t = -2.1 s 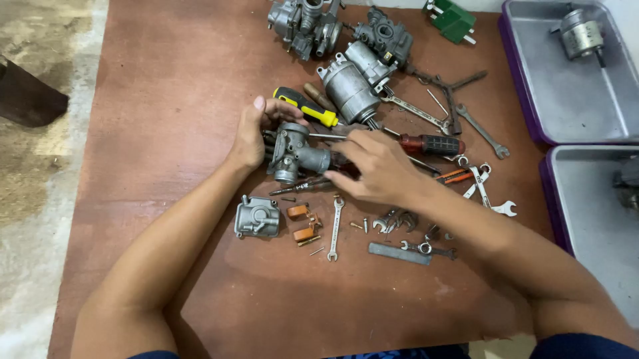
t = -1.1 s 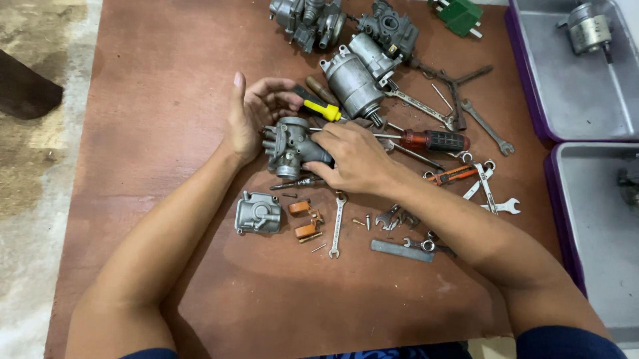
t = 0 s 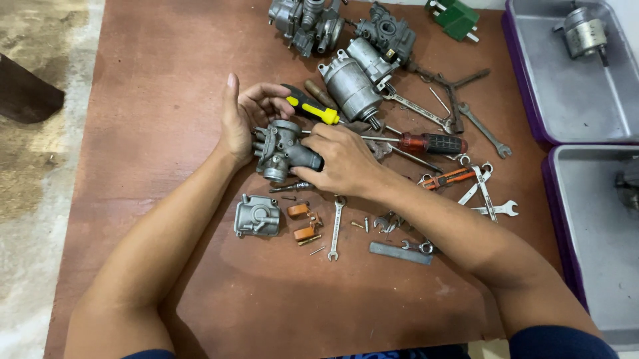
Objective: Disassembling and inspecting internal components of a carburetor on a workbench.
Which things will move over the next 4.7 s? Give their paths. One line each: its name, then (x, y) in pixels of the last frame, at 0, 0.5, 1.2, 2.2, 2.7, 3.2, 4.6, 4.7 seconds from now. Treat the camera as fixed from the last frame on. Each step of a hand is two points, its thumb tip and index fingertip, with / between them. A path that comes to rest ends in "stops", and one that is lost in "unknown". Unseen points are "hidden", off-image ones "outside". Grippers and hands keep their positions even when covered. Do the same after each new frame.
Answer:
gray carburetor body: (285, 152) (284, 152) (283, 152) (285, 143) (292, 149) (288, 146) (320, 142) (315, 139)
left hand: (226, 79)/(289, 90) (225, 78)/(286, 90) (219, 74)/(277, 76) (223, 81)/(290, 93) (255, 100)/(309, 105) (249, 96)/(309, 110) (309, 141)/(316, 138) (303, 138)/(309, 139)
right hand: (297, 169)/(303, 145) (297, 172)/(304, 146) (292, 167)/(281, 112) (300, 148)/(311, 141) (313, 155)/(325, 150) (312, 152)/(326, 147) (346, 163)/(353, 159) (351, 160)/(355, 155)

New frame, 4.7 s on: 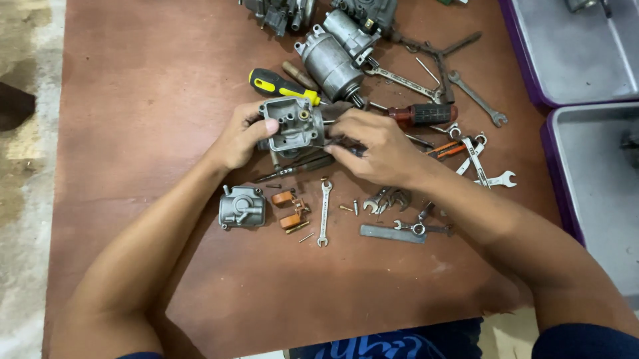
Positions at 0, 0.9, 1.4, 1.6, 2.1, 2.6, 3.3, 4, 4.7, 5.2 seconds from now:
long brass jet tube: (297, 227) (297, 227) (297, 227) (297, 227) (297, 227) (297, 227) (297, 227) (295, 231) (299, 117) (296, 121)
tiny brass jet: (324, 181) (324, 181) (328, 180) (329, 179) (340, 160) hidden hidden hidden (346, 188) (346, 188)
left hand: (278, 125)/(287, 125) (276, 122)/(283, 131) (276, 121)/(282, 131) (276, 121)/(282, 131) (277, 130)/(279, 140) (281, 127)/(277, 137) (279, 127)/(274, 138) (278, 129)/(272, 140) (273, 132)/(287, 130) (274, 132)/(286, 134)
right hand: (329, 145)/(333, 139) (340, 174)/(337, 172) (333, 173)/(330, 176) (336, 177)/(336, 171) (351, 159)/(349, 155) (350, 182)/(345, 179) (345, 191)/(342, 183) (303, 229)/(303, 228) (311, 117)/(300, 105) (305, 119)/(294, 111)

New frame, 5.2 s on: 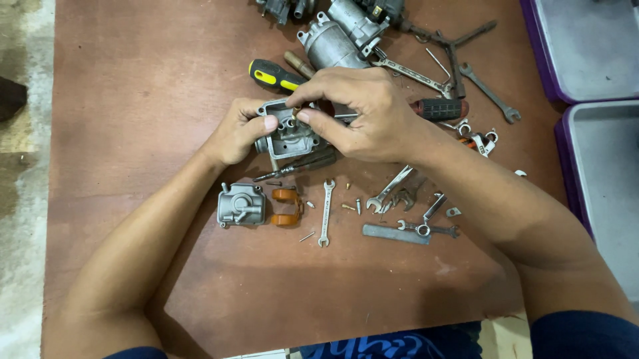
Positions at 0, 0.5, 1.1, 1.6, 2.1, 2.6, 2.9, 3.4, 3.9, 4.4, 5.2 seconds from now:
long brass jet tube: (297, 114) (330, 67) (329, 57) (327, 62) (301, 112) (298, 118) (297, 117) (296, 116) stops
left hand: (274, 124)/(287, 126) (274, 124)/(287, 126) (273, 126)/(281, 132) (274, 125)/(280, 132) (274, 124)/(281, 132) (273, 124)/(290, 123) (275, 123)/(284, 129) (276, 125)/(281, 134) (276, 122)/(277, 135) (277, 123)/(274, 137) (275, 122)/(271, 134)
right hand: (306, 113)/(294, 104) (347, 74)/(346, 52) (350, 58)/(344, 57) (345, 63)/(340, 57) (316, 111)/(308, 103) (317, 118)/(303, 107) (315, 119)/(286, 110) (292, 120)/(298, 110) (277, 131)/(302, 112) (277, 135)/(289, 122) (274, 136)/(282, 123)

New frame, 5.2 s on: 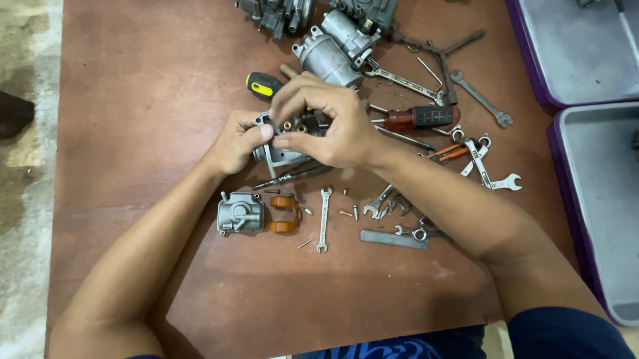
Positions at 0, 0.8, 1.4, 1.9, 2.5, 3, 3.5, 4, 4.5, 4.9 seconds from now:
right hand: (269, 142)/(277, 130) (272, 130)/(295, 127) (359, 148)/(348, 145) (348, 185)/(348, 183) (299, 114)/(294, 113) (292, 116)/(285, 114) (287, 115)/(288, 113) (342, 176)/(336, 172) (349, 203)/(343, 198) (400, 170)/(393, 167)

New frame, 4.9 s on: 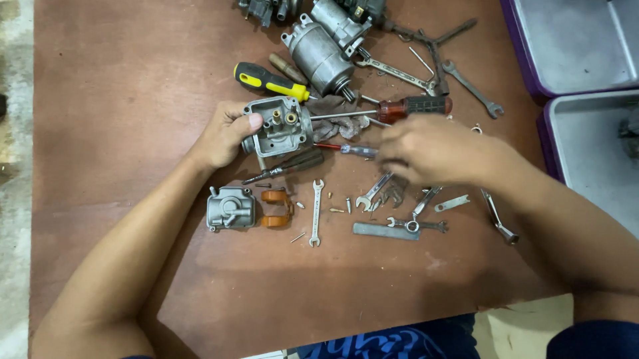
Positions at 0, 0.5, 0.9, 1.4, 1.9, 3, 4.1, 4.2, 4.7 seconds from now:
small silver open-end wrench: (316, 212) (316, 212) (316, 212) (316, 212) (316, 212) (317, 215) (325, 93) (316, 97) (307, 96)
large red and black screwdriver: (401, 109) (401, 109) (401, 109) (401, 109) (403, 110) (401, 138) stops
orange and black tool: (433, 148) (426, 151) (437, 144) (428, 156) (425, 161) stops
right hand: (390, 164)/(383, 162) (428, 157)/(429, 150) (448, 139)/(438, 133) (428, 168)/(417, 160) (415, 125)/(412, 104) (329, 198)/(327, 200) (336, 101)/(317, 92) (332, 102)/(309, 94) (321, 100)/(301, 95)

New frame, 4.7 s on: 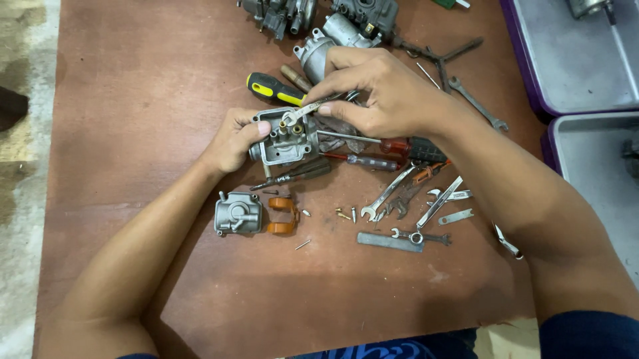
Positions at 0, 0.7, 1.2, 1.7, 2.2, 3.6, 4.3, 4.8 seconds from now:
small silver open-end wrench: (316, 106) (312, 81) (336, 54) (345, 89) (330, 118) (308, 99) (314, 101) (312, 104)
right hand: (330, 110)/(311, 105) (327, 86)/(311, 75) (332, 68)/(338, 49) (348, 97)/(351, 84) (324, 126)/(323, 114) (305, 105)/(287, 116) (313, 112)/(292, 114) (310, 111)/(292, 116)

